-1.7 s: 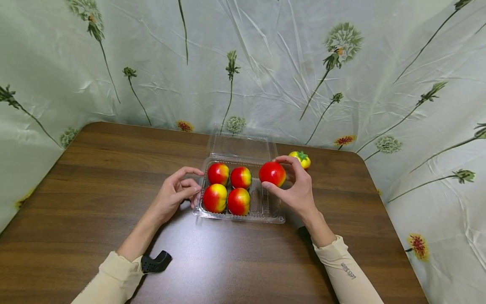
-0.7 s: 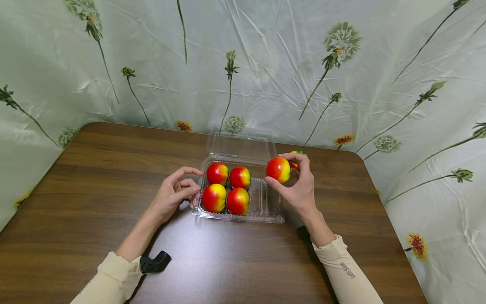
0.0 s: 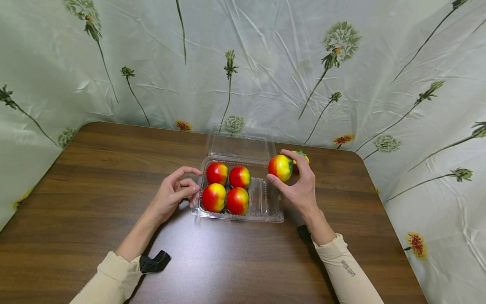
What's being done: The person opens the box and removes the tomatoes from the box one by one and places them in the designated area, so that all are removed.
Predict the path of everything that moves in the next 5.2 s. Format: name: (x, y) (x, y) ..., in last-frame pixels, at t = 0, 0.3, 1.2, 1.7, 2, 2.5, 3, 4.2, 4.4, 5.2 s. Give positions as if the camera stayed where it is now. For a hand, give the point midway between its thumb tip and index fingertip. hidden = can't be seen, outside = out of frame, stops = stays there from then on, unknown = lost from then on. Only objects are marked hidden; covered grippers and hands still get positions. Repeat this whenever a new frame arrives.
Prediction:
red and yellow tomato: (280, 168) (284, 166) (299, 159) (314, 156) (324, 155) (327, 160) (322, 166) stops
right hand: (274, 165) (279, 162) (295, 156) (311, 152) (322, 151) (324, 155) (317, 163) (317, 164) (319, 162) (321, 161)

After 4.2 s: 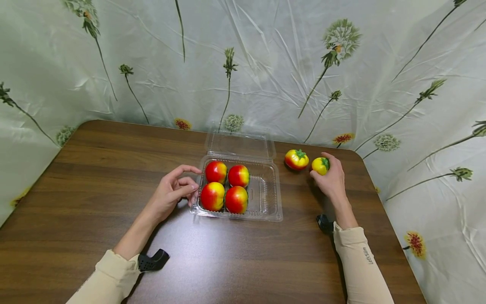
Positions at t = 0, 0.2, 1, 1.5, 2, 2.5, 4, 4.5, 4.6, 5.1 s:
right hand: (317, 163) (318, 161) (320, 160) (321, 161) (321, 161) (321, 160) (315, 151) (303, 152) (300, 153) (287, 156)

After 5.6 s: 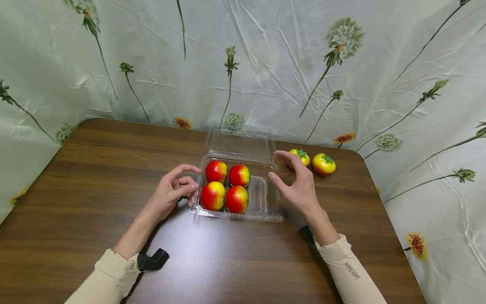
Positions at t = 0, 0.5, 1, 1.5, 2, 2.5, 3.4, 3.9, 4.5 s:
red and yellow tomato: (237, 199) (237, 199) (237, 199) (237, 199) (237, 199) (236, 200) (238, 199) (242, 198) (248, 196)
right hand: (271, 164) (251, 181) (240, 193) (236, 199) (237, 200) (237, 200) (239, 200) (240, 198) (245, 195)

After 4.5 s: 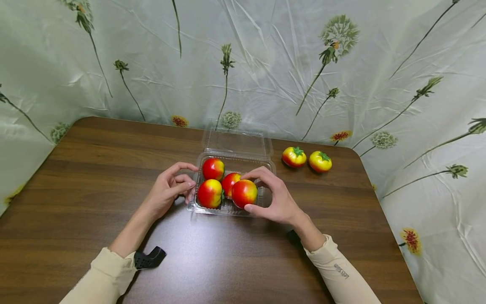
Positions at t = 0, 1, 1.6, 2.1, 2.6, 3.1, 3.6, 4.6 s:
red and yellow tomato: (245, 193) (254, 182) (256, 178) (261, 174) (267, 170) (277, 165) (292, 159) (320, 151)
right hand: (241, 193) (251, 182) (253, 179) (258, 174) (261, 170) (271, 163) (286, 157) (319, 147)

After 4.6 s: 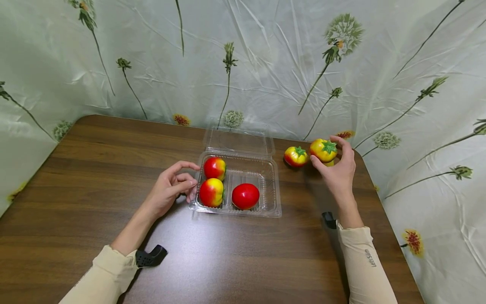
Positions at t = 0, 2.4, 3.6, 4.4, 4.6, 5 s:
red and yellow tomato: (323, 151) (349, 165) stops
right hand: (321, 147) (350, 162) (345, 149) (322, 148) (318, 149) (310, 150)

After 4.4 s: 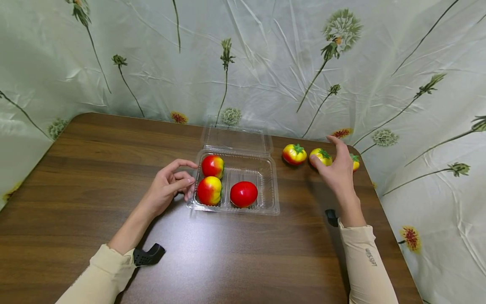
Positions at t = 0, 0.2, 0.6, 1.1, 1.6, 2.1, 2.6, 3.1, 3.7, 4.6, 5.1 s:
right hand: (320, 146) (316, 146) (308, 148) (297, 151) (285, 155) (275, 160) (264, 168) (246, 183) (240, 193) stops

